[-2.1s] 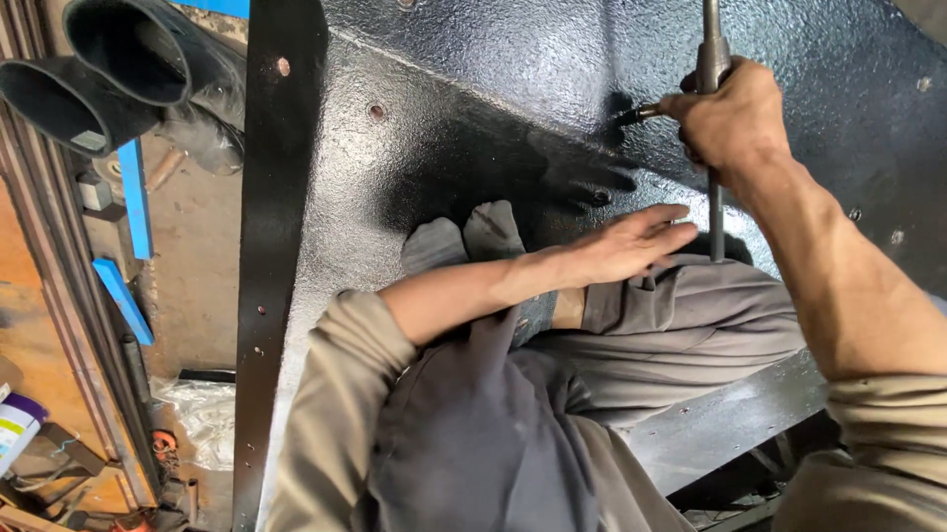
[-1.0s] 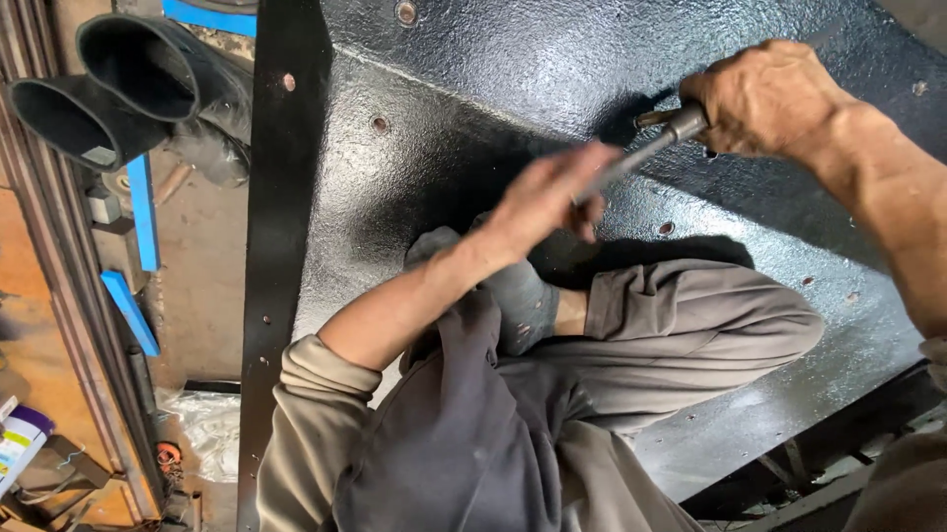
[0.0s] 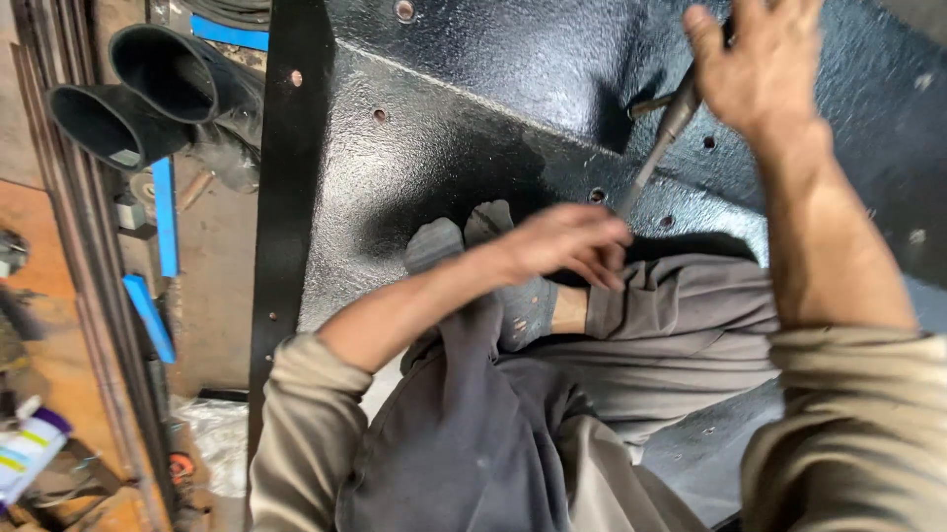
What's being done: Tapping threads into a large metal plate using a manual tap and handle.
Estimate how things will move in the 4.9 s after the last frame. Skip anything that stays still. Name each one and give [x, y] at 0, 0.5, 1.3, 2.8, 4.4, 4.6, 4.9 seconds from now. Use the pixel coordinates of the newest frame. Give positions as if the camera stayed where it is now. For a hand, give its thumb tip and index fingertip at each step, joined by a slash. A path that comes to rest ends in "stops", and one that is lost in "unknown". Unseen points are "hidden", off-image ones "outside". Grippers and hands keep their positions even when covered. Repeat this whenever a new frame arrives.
metal tap wrench with tap: [690, 95] [638, 111] [575, 132] [571, 88] [581, 82] [601, 85] [662, 90]
right hand: [693, 20]/outside [591, 234]/[611, 209] [565, 253]/[582, 221] [775, 180]/[797, 165] [774, 199]/[800, 177] [762, 202]/[785, 180] [758, 201]/[779, 180]

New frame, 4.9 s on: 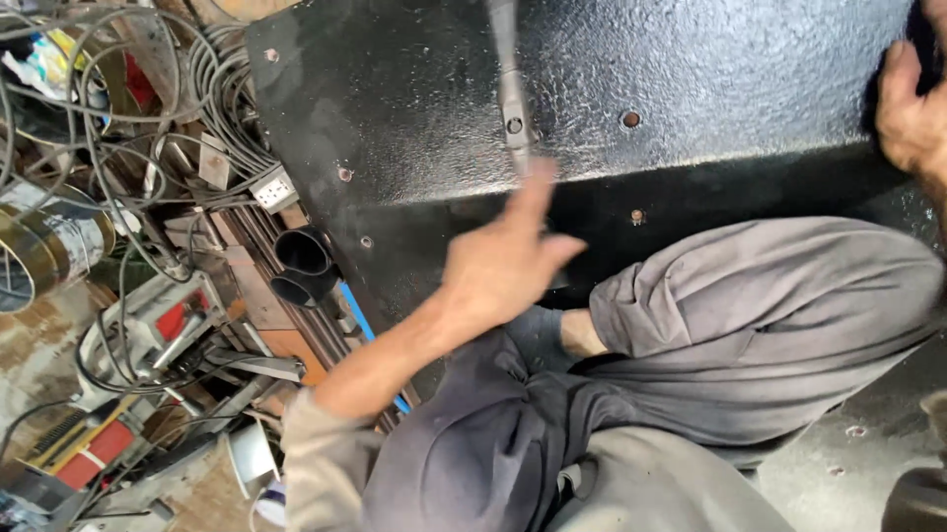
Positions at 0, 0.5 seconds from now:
metal tap wrench with tap: [513, 124] [519, 146]
left hand: [572, 236]/[538, 146] [519, 183]/[495, 115]
right hand: [897, 73]/[917, 27] [897, 85]/[931, 43]

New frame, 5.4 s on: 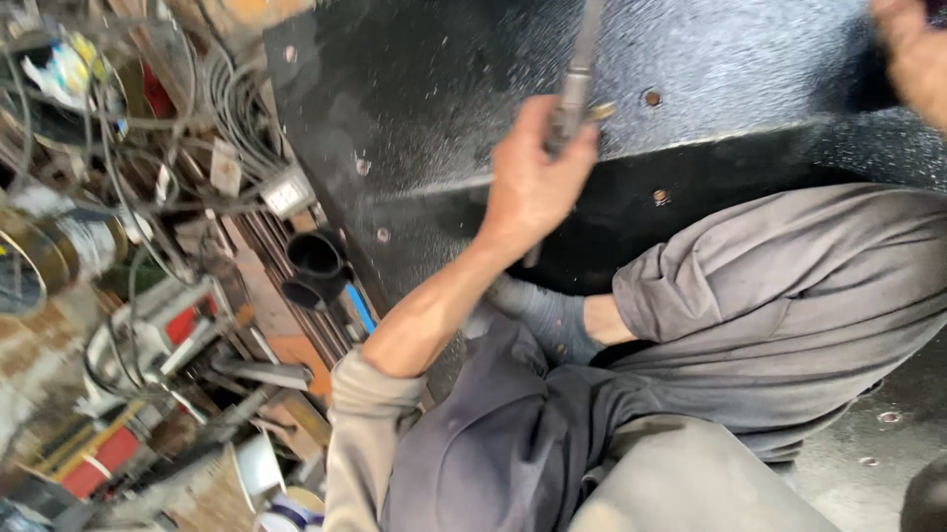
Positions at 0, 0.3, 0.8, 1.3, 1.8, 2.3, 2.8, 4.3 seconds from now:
metal tap wrench with tap: [567, 115] [661, 110] outside [643, 29] [640, 56] [636, 19] [645, 47] outside
left hand: [591, 129]/[568, 108] [654, 157]/[627, 112] [449, 150]/[410, 124] [454, 159]/[423, 133] [454, 163]/[425, 136] [488, 155]/[467, 132] [750, 172]/[769, 173] [745, 163]/[772, 133]

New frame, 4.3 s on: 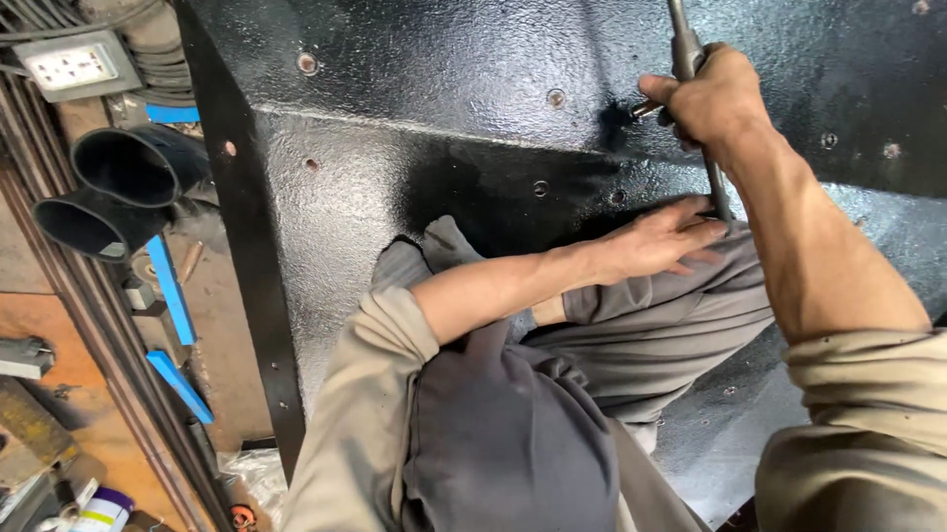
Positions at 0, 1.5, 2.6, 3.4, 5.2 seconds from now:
metal tap wrench with tap: [690, 65] [696, 63] [694, 58] [695, 87] [684, 99]
left hand: [715, 228]/[720, 211] [458, 43]/[433, 18] [446, 46]/[423, 24] [433, 58]/[417, 32] [416, 75]/[399, 49]
right hand: [645, 83]/[684, 80] [675, 94]/[729, 103] [687, 97]/[734, 102] outside [802, 52]/[806, 32]

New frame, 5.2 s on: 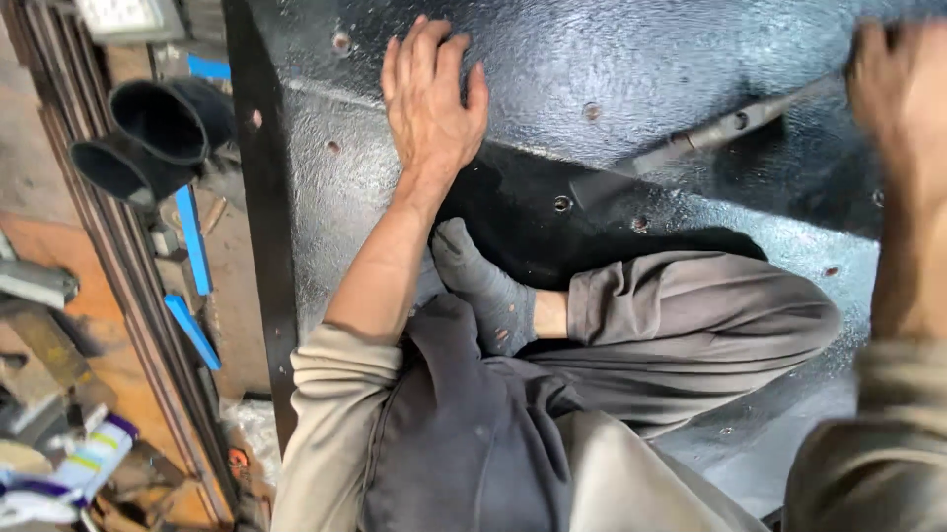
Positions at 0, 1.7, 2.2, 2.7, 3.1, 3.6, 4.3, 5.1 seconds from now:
metal tap wrench with tap: [738, 121] hidden [707, 115] [689, 131] [703, 123] [699, 142] [713, 136] [716, 113]
left hand: [477, 73]/[464, 45] [465, 67]/[452, 36] [457, 64]/[439, 33] [458, 68]/[441, 37] [456, 68]/[437, 36] [462, 73]/[447, 40] stops

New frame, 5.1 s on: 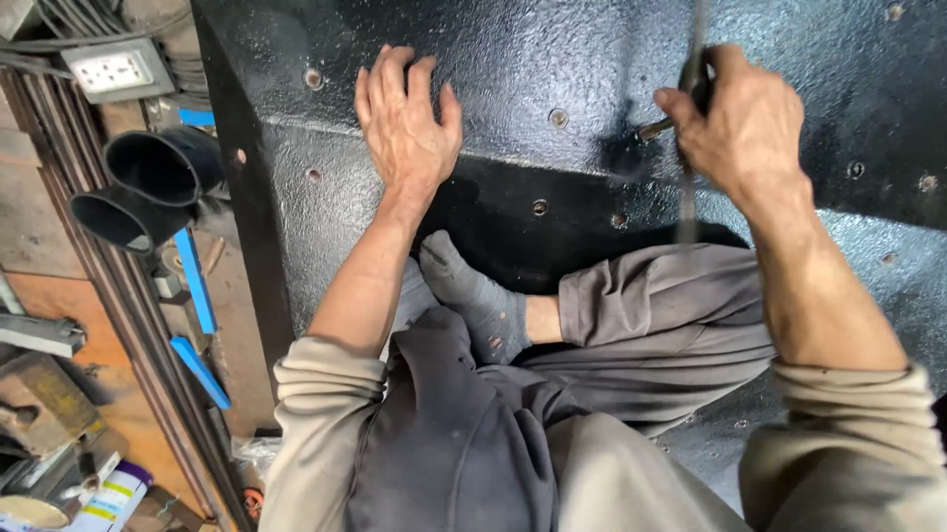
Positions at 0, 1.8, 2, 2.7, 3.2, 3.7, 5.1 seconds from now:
metal tap wrench with tap: [692, 95] [692, 107] [686, 118] [690, 125] [699, 91] [681, 99] [707, 58]
left hand: [447, 91]/[430, 63] [448, 92]/[425, 66] [448, 93]/[422, 59] [456, 83]/[440, 55] [455, 82]/[439, 53] [461, 73]/[446, 44] [438, 78]/[419, 49]
right hand: [674, 96]/[706, 85] [656, 132]/[706, 68] [687, 139]/[682, 97] [710, 131]/[683, 107] [700, 82]/[770, 20] [665, 132]/[643, 117] [669, 96]/[693, 71]

